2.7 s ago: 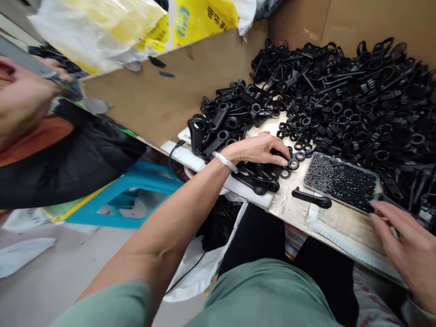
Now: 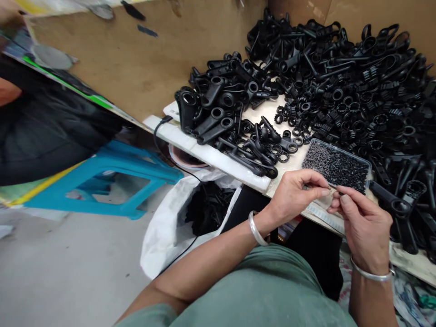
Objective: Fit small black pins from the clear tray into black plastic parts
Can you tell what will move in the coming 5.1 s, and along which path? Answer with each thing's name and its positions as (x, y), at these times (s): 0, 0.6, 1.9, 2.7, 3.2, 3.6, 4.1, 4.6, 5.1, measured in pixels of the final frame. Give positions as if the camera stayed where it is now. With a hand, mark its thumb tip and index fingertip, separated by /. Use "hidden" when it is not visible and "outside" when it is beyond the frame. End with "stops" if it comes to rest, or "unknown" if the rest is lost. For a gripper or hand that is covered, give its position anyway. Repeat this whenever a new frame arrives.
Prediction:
black plastic link with ring ends: hidden hidden (314, 185) (317, 198) stops
small black pin with spring: (334, 187) (333, 193) (331, 207) (340, 208) (328, 203) (333, 205) (329, 198) (330, 201) (332, 204)
left hand: (331, 193)/(328, 189) (328, 195)/(331, 196) (309, 188)/(310, 188) (314, 203)/(319, 195) (313, 201)/(318, 198) (315, 204)/(321, 196) (314, 201)/(325, 188) stops
right hand: (338, 196)/(338, 188) (331, 197)/(336, 193) (331, 206)/(331, 208) (342, 210)/(342, 210) (330, 206)/(328, 208) (336, 207)/(334, 209) (330, 202)/(330, 199) (327, 200)/(324, 200) (335, 206)/(333, 208)

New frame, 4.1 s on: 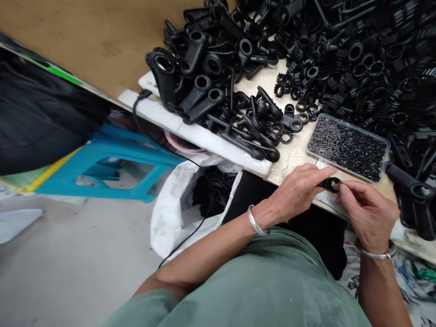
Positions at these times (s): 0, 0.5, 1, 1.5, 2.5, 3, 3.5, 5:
left hand: (322, 186)/(334, 172) (322, 186)/(333, 173) (322, 189)/(335, 173) (318, 186)/(328, 173) (319, 186)/(327, 177) (317, 184)/(327, 180) (323, 188)/(326, 180) (327, 198)/(341, 198)
right hand: (340, 187)/(339, 184) (336, 185)/(332, 185) (346, 192)/(343, 193) (335, 193)/(332, 194) (332, 190)/(331, 194) (334, 192)/(331, 197) (340, 190)/(346, 184) outside

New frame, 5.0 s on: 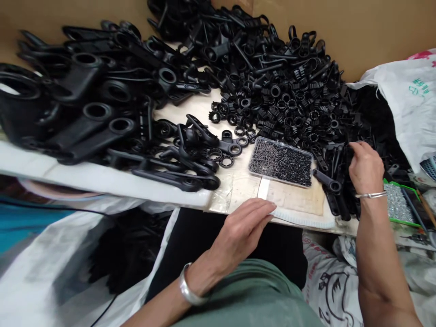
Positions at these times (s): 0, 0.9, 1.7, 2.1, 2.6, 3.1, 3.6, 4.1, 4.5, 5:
black plastic link with ring ends: hidden hidden hidden hidden hidden hidden (253, 195) (266, 194) (276, 196) (278, 198)
left hand: (270, 213)/(280, 209) (343, 293)/(331, 249) (132, 193)/(193, 195) (162, 172)/(190, 167) (201, 170)/(202, 174) (242, 171)/(240, 178) (234, 195)/(236, 198) (243, 191)/(251, 192) (260, 198)/(264, 203) (268, 203)/(264, 208)
right hand: (356, 153)/(347, 143) (326, 155)/(323, 136) outside/(123, 293) outside/(105, 305) (215, 265)/(208, 245) (278, 224)/(272, 212) (261, 199)/(257, 188) (277, 194)/(271, 190) (288, 194)/(285, 188) (284, 202)/(282, 203)

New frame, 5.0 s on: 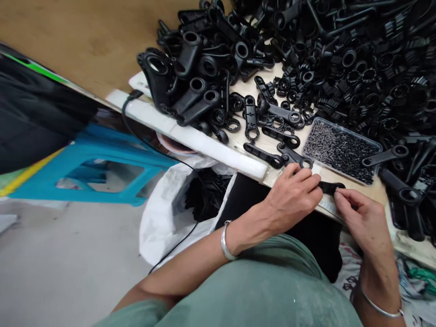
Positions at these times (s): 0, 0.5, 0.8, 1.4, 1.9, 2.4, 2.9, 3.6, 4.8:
left hand: (320, 191)/(313, 194) (315, 187)/(311, 190) (315, 188)/(310, 189) (316, 153)/(315, 165) (333, 154)/(333, 158) (328, 161)/(336, 168) (325, 166)/(333, 170) (325, 168)/(328, 160) (322, 160)/(325, 152)
right hand: (335, 194)/(329, 195) (332, 195)/(328, 201) (344, 191)/(338, 196) (343, 148)/(338, 150) (343, 154)/(340, 158) (343, 160)/(336, 158) (342, 157)/(337, 163) (344, 161)/(346, 155) (343, 159)/(338, 155)

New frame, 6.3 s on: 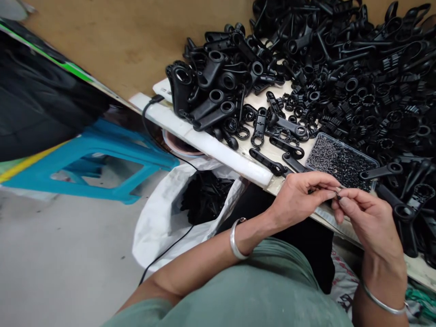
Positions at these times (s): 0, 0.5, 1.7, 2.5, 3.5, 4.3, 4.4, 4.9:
black plastic link with ring ends: hidden hidden hidden (328, 196) (340, 208) (337, 203) stops
small black pin with spring: (339, 193) (339, 196) hidden (354, 206) (353, 213) (352, 211) (350, 209) (343, 204)
left hand: (339, 194)/(343, 192) (339, 197)/(342, 194) (331, 194)/(341, 196) (318, 190)/(317, 193) (331, 212)/(333, 213) (324, 206)/(327, 208) stops
right hand: (338, 200)/(334, 199) (339, 198)/(333, 202) (334, 197)/(333, 196) (353, 205)/(354, 204) (354, 214)/(353, 213) (353, 213)/(350, 213) (351, 212)/(349, 211) (344, 208)/(339, 208)

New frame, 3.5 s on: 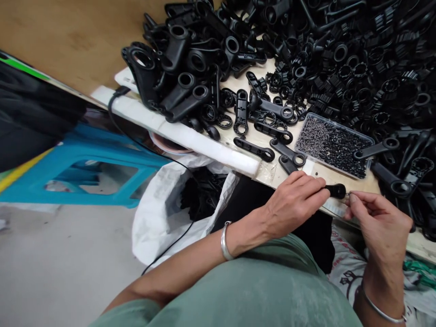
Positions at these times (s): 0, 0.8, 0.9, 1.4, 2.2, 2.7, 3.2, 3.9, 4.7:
black plastic link with ring ends: (332, 191) (330, 186) (330, 186) (329, 186) (328, 185) (329, 186) (329, 187) (337, 188) (354, 190)
small black pin with spring: (348, 194) (347, 192) (345, 191) (337, 186) hidden hidden hidden hidden hidden
left hand: (323, 195)/(326, 196) (317, 190)/(320, 192) (316, 190)/(320, 192) (318, 190)/(320, 192) (318, 191)/(319, 193) (318, 192)/(320, 195) (317, 191)/(321, 194) (323, 202)/(328, 202) (325, 214)/(333, 206)
right hand: (349, 195)/(349, 194) (348, 194)/(346, 194) (346, 194)/(344, 193) (338, 191)/(334, 191) (337, 187)/(335, 196) (337, 189)/(335, 201) (337, 188)/(335, 190) (340, 188)/(348, 176) (370, 181)/(374, 160)

